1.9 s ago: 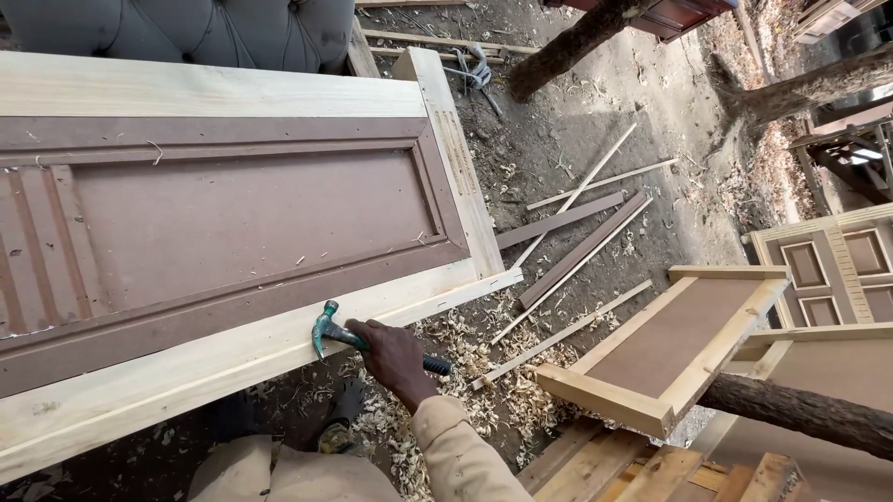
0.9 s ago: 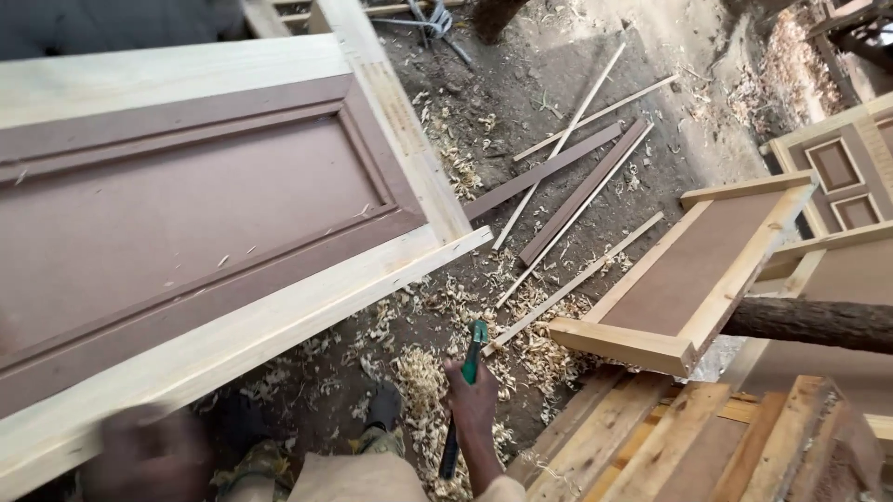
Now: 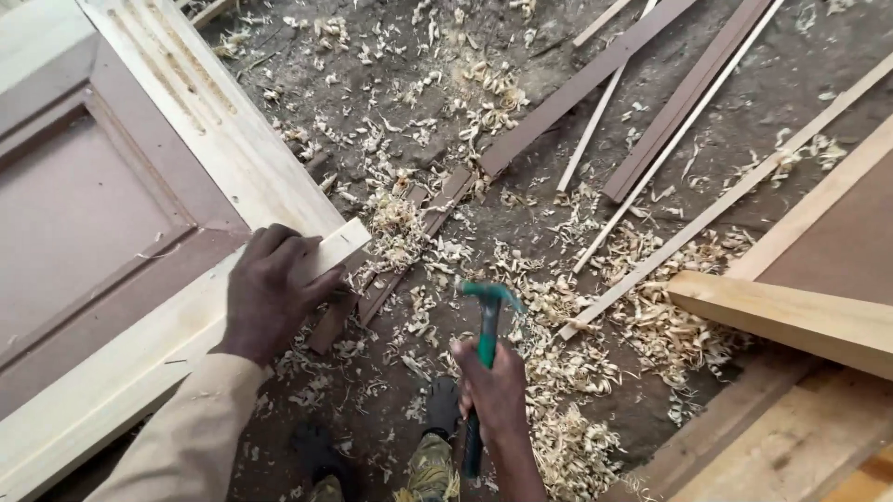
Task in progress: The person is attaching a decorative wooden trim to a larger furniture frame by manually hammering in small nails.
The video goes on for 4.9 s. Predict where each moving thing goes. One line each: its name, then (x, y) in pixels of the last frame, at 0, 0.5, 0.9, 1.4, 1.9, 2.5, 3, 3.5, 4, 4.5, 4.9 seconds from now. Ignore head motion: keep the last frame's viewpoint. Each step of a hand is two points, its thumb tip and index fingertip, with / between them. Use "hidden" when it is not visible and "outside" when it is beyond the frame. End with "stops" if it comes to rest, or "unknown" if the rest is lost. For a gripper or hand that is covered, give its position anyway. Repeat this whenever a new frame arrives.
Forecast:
green claw hammer: (484, 365) (387, 238) (375, 241) (374, 246) (367, 253) (365, 260) (361, 267) (369, 248) (373, 242) (373, 237) (366, 240)
long pale wooden trim strip: (174, 370) (165, 383) (176, 381) (184, 381) (191, 373) (191, 379) (196, 380) (221, 368) (225, 368) (224, 360) (225, 361)
left hand: (344, 272)/(317, 244) (328, 268)/(310, 242) (330, 265)/(309, 244) (330, 261)/(308, 244) (332, 257)/(309, 240) (331, 257)/(303, 239) (329, 257)/(303, 240) (327, 264)/(303, 244) (325, 266)/(306, 248) (322, 270)/(300, 259) (328, 267)/(302, 258)
right hand: (454, 342)/(457, 349) (353, 229)/(356, 230) (335, 235)/(349, 230) (336, 236)/(341, 236) (331, 246)/(338, 229) (337, 244)/(341, 233) (334, 249)/(339, 237) (333, 244)/(342, 232) (332, 238)/(351, 229) (333, 237)/(351, 227) (327, 238)/(337, 232)

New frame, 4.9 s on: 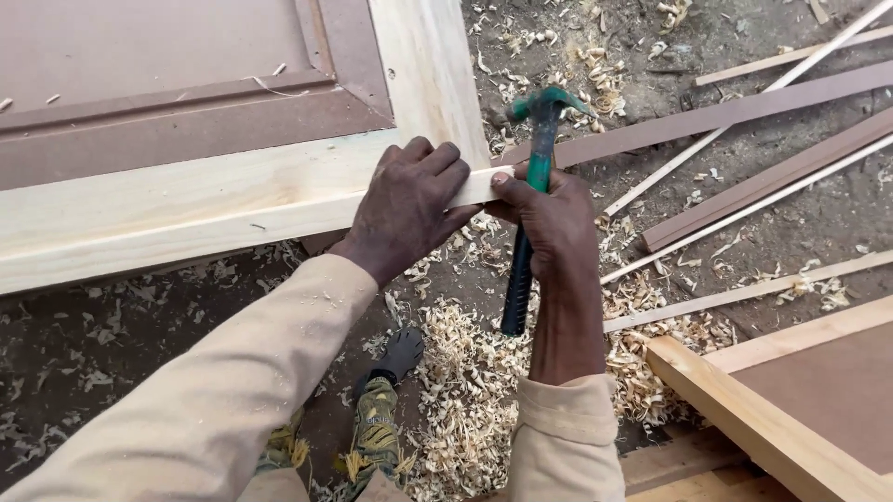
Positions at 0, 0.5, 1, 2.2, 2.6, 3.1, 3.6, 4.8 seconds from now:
green claw hammer: (533, 201) (535, 204) (536, 195) (573, 250) (516, 248) (597, 255) (506, 255) (439, 281)
long pale wooden trim strip: (251, 229) (248, 228) (245, 230) (226, 235) (242, 235) (243, 239) (239, 242) (177, 239)
left hand: (482, 210)/(460, 186) (474, 212)/(459, 184) (471, 214)/(457, 188) (469, 212)/(462, 182) (471, 214)/(463, 186) (467, 216)/(457, 188) (472, 209)/(457, 177) (378, 232)/(369, 193)
right hand: (495, 178)/(502, 176) (496, 178)/(509, 183) (495, 178)/(504, 170) (541, 311)/(592, 246) (532, 320)/(544, 309) (538, 329)/(587, 263) (519, 309)/(540, 251) (436, 354)/(463, 278)

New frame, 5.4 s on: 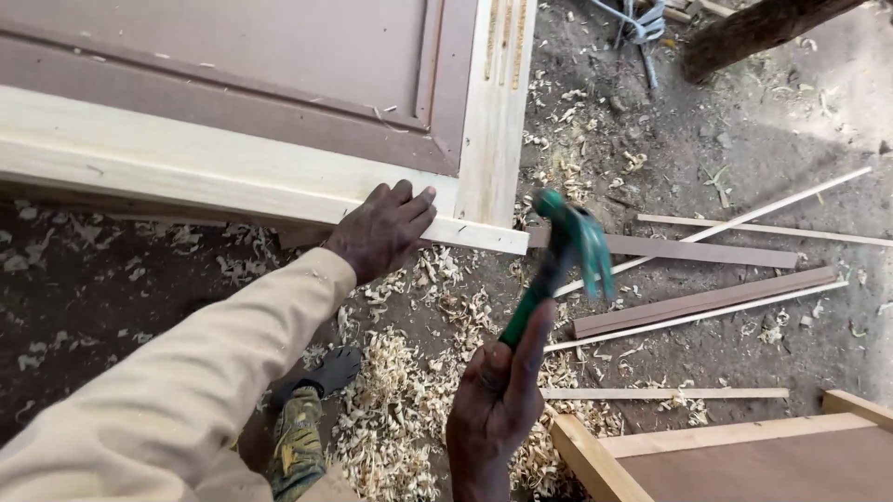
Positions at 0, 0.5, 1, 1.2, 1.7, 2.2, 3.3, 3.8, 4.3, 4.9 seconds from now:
green claw hammer: (536, 296) (499, 281) (474, 287) (474, 299) (471, 371) (333, 296) (402, 310) (370, 291) (305, 306) outside
long pale wooden trim strip: (258, 197) (270, 206) (259, 201) (260, 208) (205, 191) (129, 182) (128, 165) (134, 190) outside outside
left hand: (415, 240)/(427, 213) (416, 236)/(430, 213) (419, 244)/(429, 215) (407, 245)/(423, 212) (306, 227)/(303, 190) (278, 221)/(277, 195) (259, 210)/(284, 186) (265, 218)/(279, 193) (213, 241)/(201, 189) outside/(13, 154)
right hand: (487, 339)/(516, 292) (493, 330)/(521, 283) (474, 333)/(495, 293) (467, 336)/(496, 304) (442, 423)/(480, 373) (300, 365)/(352, 309) (342, 329)/(374, 288) (332, 330)/(351, 279) (281, 364)/(322, 307) outside

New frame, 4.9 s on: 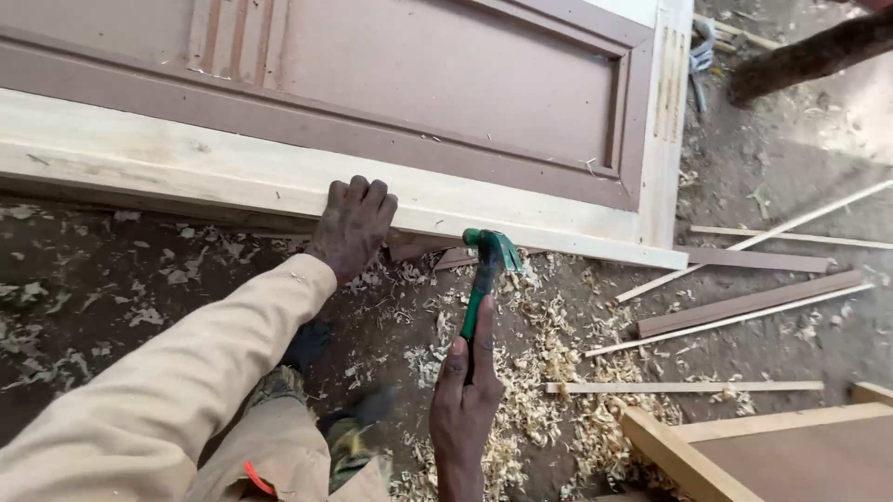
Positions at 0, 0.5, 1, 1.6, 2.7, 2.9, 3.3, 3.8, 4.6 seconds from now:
green claw hammer: (479, 293) (488, 285) (492, 274) (461, 280) (274, 261) (254, 256) (235, 239) (243, 255) (286, 284)
long pale wooden trim strip: (335, 206) (320, 204) (322, 214) (305, 199) (182, 190) (176, 184) (155, 167) (167, 172) (136, 190)
left hand: (370, 226)/(383, 205) (368, 229)/(385, 207) (370, 228)/(388, 205) (379, 229)/(382, 206) (170, 200)/(177, 168) (178, 200)/(175, 171) (166, 196)/(174, 166) (172, 199)/(192, 171) (145, 199)/(155, 167)
right hand: (463, 344)/(492, 305) (458, 326)/(483, 284) (467, 320)/(491, 281) (446, 312)/(466, 277) (270, 329)/(290, 275) (272, 310)/(277, 264) (264, 293)/(269, 240) (266, 313)/(269, 250) (277, 331)/(296, 282)

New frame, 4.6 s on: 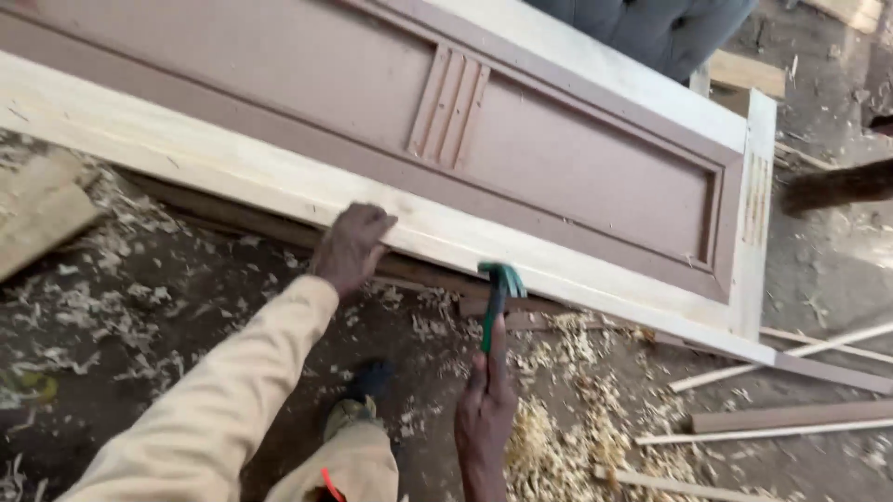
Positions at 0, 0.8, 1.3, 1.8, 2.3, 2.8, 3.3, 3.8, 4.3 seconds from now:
green claw hammer: (493, 317) (361, 322) (279, 242) (285, 228) (344, 229) (288, 226) (267, 232) (282, 246) (275, 250)
long pale wooden trim strip: (370, 230) (305, 201) (285, 197) (281, 192) (283, 197) (281, 201) (280, 199) (277, 196) (268, 193)
left hand: (371, 237)/(389, 216) (250, 204)/(270, 171) (251, 202)/(266, 167) (246, 201)/(257, 170) (252, 199)/(249, 177) (242, 194)/(259, 161) (249, 200)/(262, 164) (245, 203)/(257, 164) (235, 199)/(249, 164)
right hand: (483, 352)/(499, 316) (349, 370)/(375, 326) (255, 296)/(298, 249) (264, 271)/(281, 227) (318, 269)/(310, 249) (262, 270)/(279, 231) (248, 272)/(279, 238) (255, 286)/(295, 253) (244, 286)/(289, 257)

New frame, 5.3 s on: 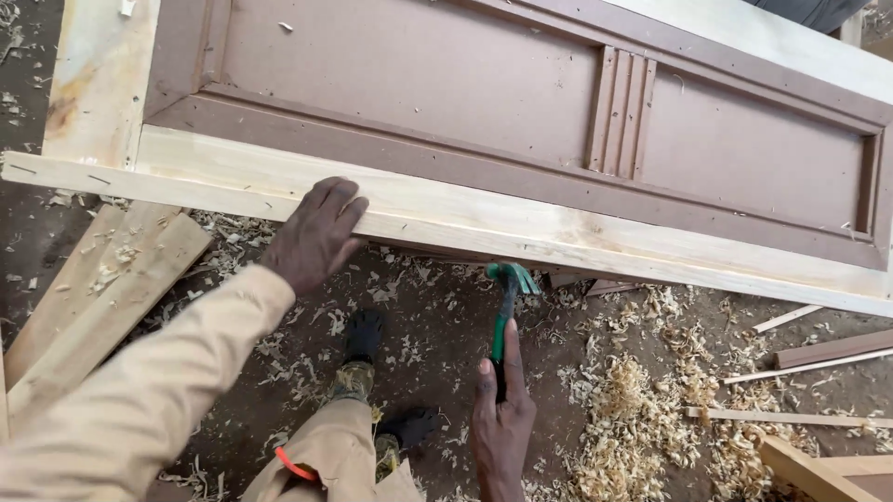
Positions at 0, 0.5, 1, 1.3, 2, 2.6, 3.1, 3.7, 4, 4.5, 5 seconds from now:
green claw hammer: (502, 323) (422, 298) (406, 320) (425, 277) (453, 297) (433, 285) (416, 278) (404, 275) (406, 271) (385, 278) (353, 264)
long pale wooden trim strip: (481, 241) (481, 241) (456, 232) (461, 231) (474, 232) (457, 234) (439, 229) (467, 243) (467, 243) (442, 249) (439, 245)
left hand: (362, 238)/(366, 198) (342, 227)/(360, 159) (363, 247)/(363, 171) (361, 241)/(364, 165) (364, 245)/(370, 171) (353, 239)/(357, 181) (346, 224)/(362, 168) (283, 229)/(297, 201) (202, 198)/(218, 141) (231, 217)/(210, 132) (223, 221)/(202, 137)
right hand: (489, 361)/(514, 323) (403, 352)/(436, 304) (391, 368)/(420, 323) (397, 342)/(425, 302) (409, 333)/(419, 300) (401, 306)/(415, 263) (397, 318)/(418, 286) (392, 314)/(410, 274) (386, 311)/(414, 275) (373, 313)/(395, 280) (338, 307)/(361, 269)

